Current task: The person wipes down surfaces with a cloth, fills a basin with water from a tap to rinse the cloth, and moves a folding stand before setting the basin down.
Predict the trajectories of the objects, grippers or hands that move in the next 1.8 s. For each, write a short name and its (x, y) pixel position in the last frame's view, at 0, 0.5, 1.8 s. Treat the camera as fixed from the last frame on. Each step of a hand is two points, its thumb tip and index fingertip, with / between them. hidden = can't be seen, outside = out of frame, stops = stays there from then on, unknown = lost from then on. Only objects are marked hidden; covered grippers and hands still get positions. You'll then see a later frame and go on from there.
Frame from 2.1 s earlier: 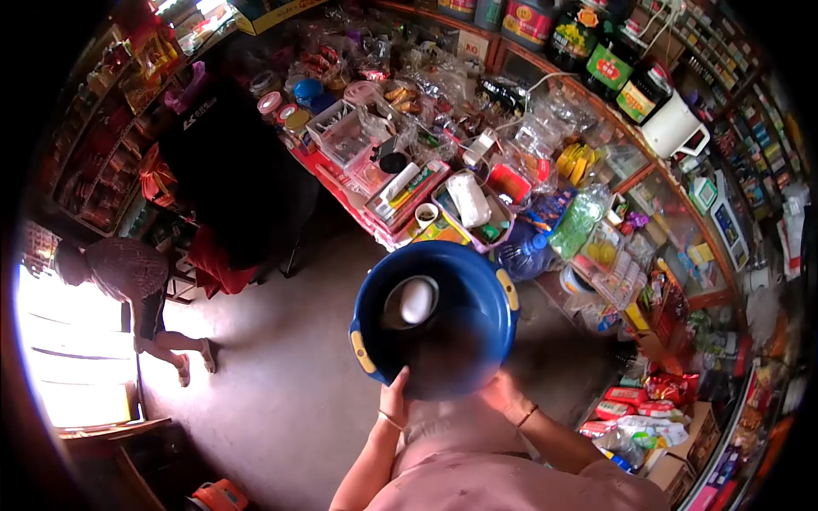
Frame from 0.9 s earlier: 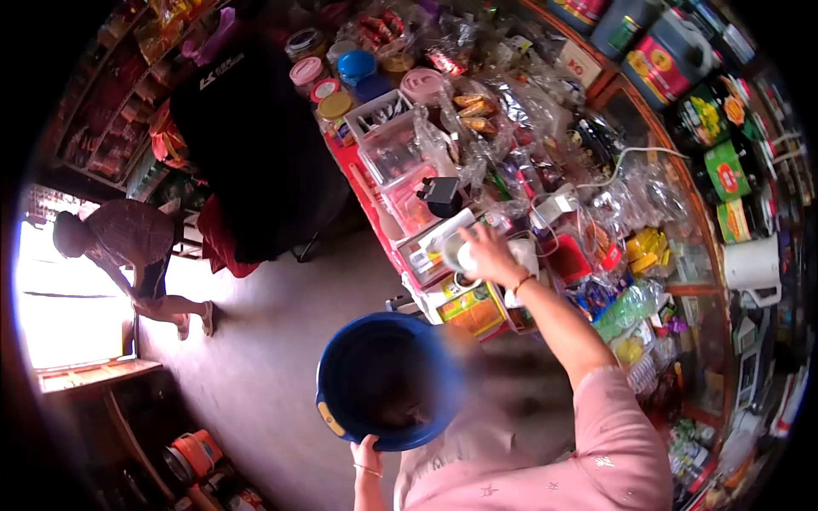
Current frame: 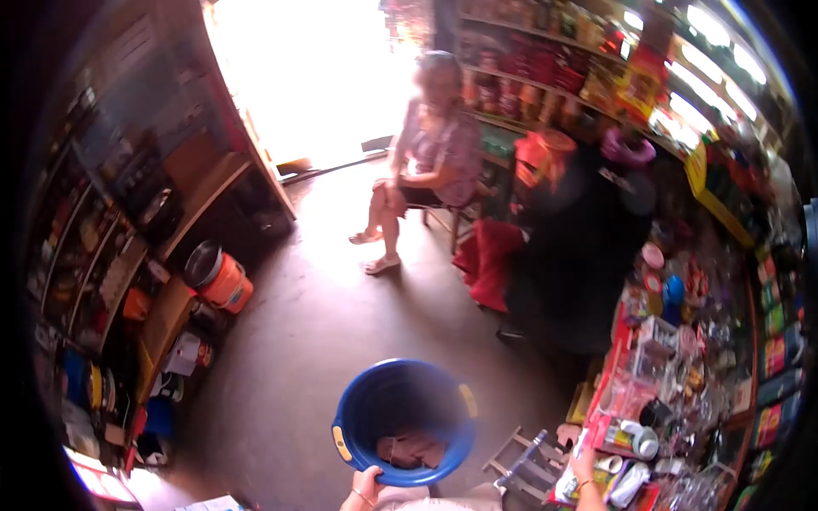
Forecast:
blue plastic basin: (405, 422) (270, 334) (267, 156)
brown cloth: (410, 450) (287, 351) (268, 164)
left hand: (380, 468)/(381, 464) (277, 373)/(280, 370) (255, 170)/(256, 172)
right hand: (573, 453)/(579, 451) (420, 391)/(426, 392) (313, 166)/(314, 169)

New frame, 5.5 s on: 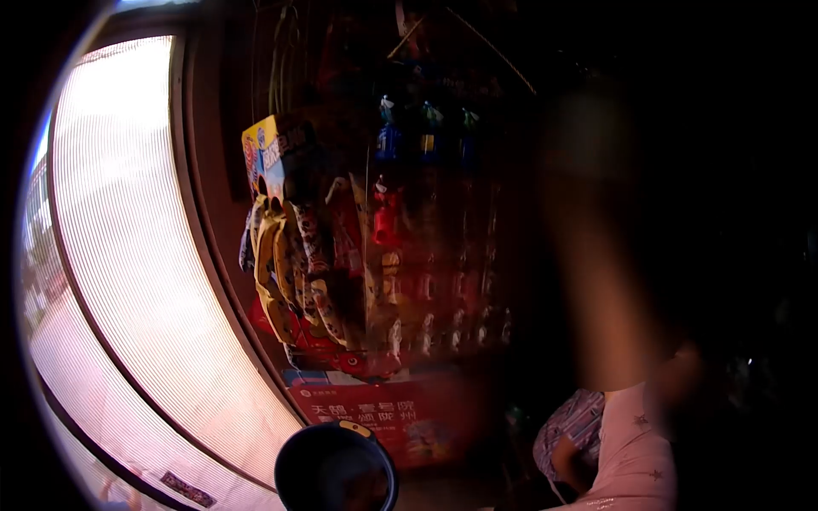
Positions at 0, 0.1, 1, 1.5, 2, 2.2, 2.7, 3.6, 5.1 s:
blue plastic basin: hidden (346, 481) (543, 416) (464, 392) (410, 370) (404, 366) (405, 350) (408, 356) (410, 365)
brown cloth: hidden (373, 501) (561, 429) hidden hidden hidden (417, 359) (420, 367) (421, 377)
wooden door with red poster: (383, 307) (383, 307) (510, 271) (418, 334) (356, 251) stops

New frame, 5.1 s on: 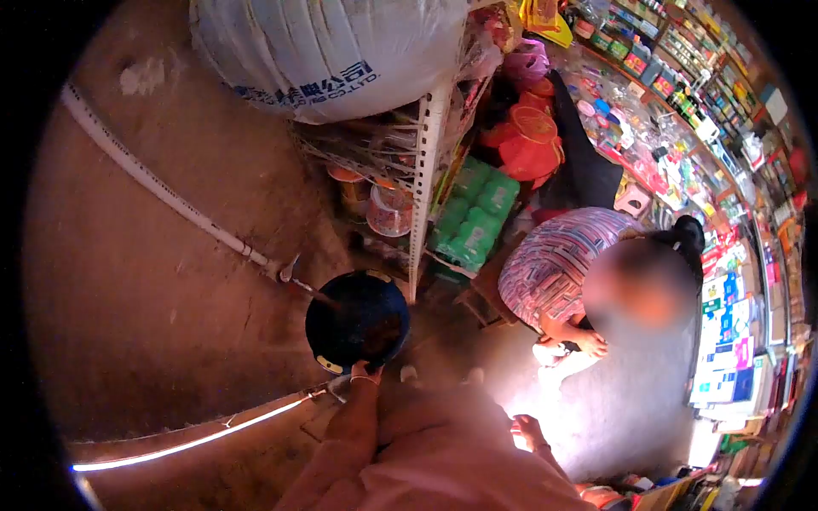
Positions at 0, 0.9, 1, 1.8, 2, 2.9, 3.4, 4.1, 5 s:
left hand: (365, 361)/(365, 355) (364, 356)/(365, 353) (364, 356)/(364, 352) (361, 358)/(362, 354) (365, 359)/(366, 356) (354, 360)/(357, 351) (373, 374)/(373, 369) (354, 375)/(354, 373) (366, 379)/(364, 377)
right hand: (516, 418)/(512, 418) (513, 412)/(510, 414) (513, 415)/(510, 416) (508, 397)/(506, 397) (488, 370)/(485, 367) (393, 350)/(391, 343) (403, 314)/(400, 317) (354, 275)/(351, 272) (345, 276)/(350, 276)

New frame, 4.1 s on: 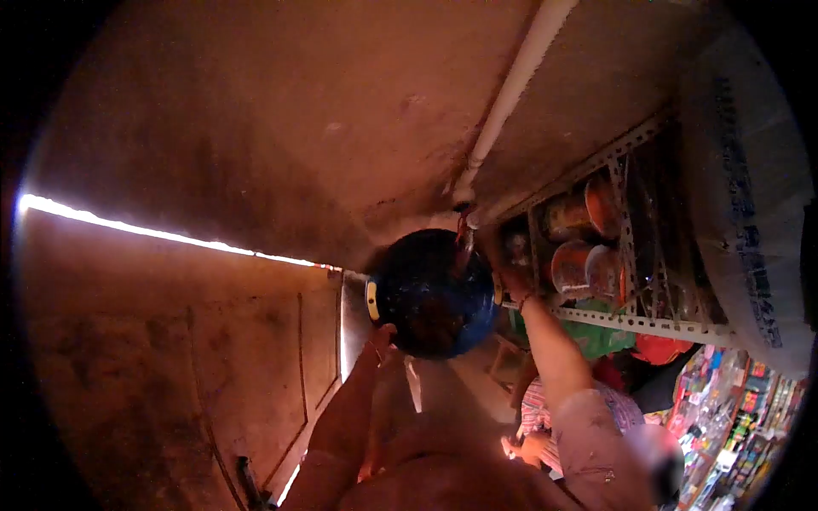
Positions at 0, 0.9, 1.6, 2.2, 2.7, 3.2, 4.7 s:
blue plastic basin: (435, 294) (433, 297) (436, 300) (428, 304) (428, 304) (434, 302) (423, 444)
left hand: (395, 325)/(395, 321) (398, 336)/(397, 331) (397, 345)/(396, 339) (400, 348)/(398, 345) (400, 350)/(398, 344) (403, 352)/(401, 343) (372, 448)/(375, 441)
right hand: (495, 268)/(493, 259) (488, 258)/(488, 260) (506, 259)/(506, 265) (481, 261)/(482, 263) (480, 258)/(477, 260) (503, 224)/(507, 215) (430, 483)/(440, 475)

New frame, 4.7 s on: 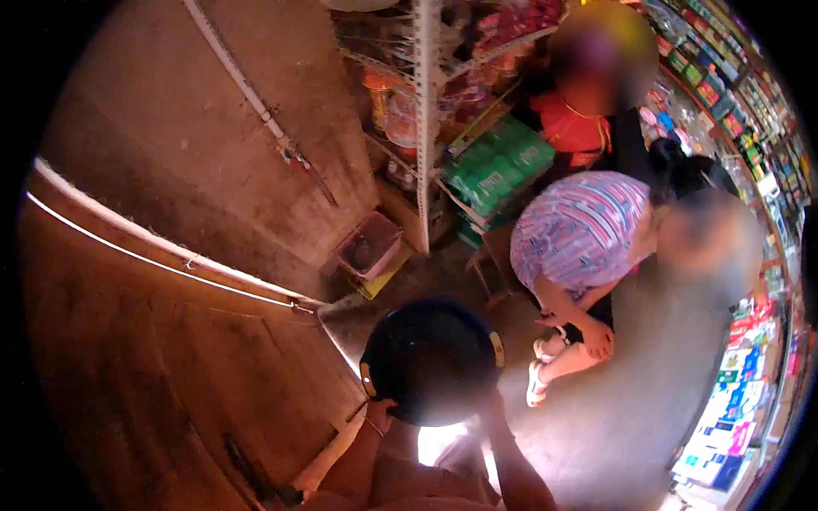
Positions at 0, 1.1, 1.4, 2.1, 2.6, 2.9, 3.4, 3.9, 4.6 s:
blue plastic basin: (432, 362) (571, 501) (592, 501) (653, 469) (711, 430) (732, 386) (732, 327) (695, 308) (672, 308)
brown cloth: hidden hidden hidden hidden hidden (734, 385) (736, 326) (698, 308) (693, 306)
left hand: (393, 402)/(391, 394) (534, 504)/(539, 500) (555, 496)/(559, 491) (643, 460)/(643, 455) (700, 430)/(700, 424) (723, 390)/(723, 383) (722, 351)/(720, 344) (693, 327)/(690, 323) (687, 329)/(686, 331)
right hand: (474, 398)/(478, 383) outside outside (628, 508)/(635, 502) (705, 461)/(705, 457) (730, 414)/(732, 409) (746, 344)/(744, 341) (705, 316)/(704, 313) (704, 295)/(697, 296)

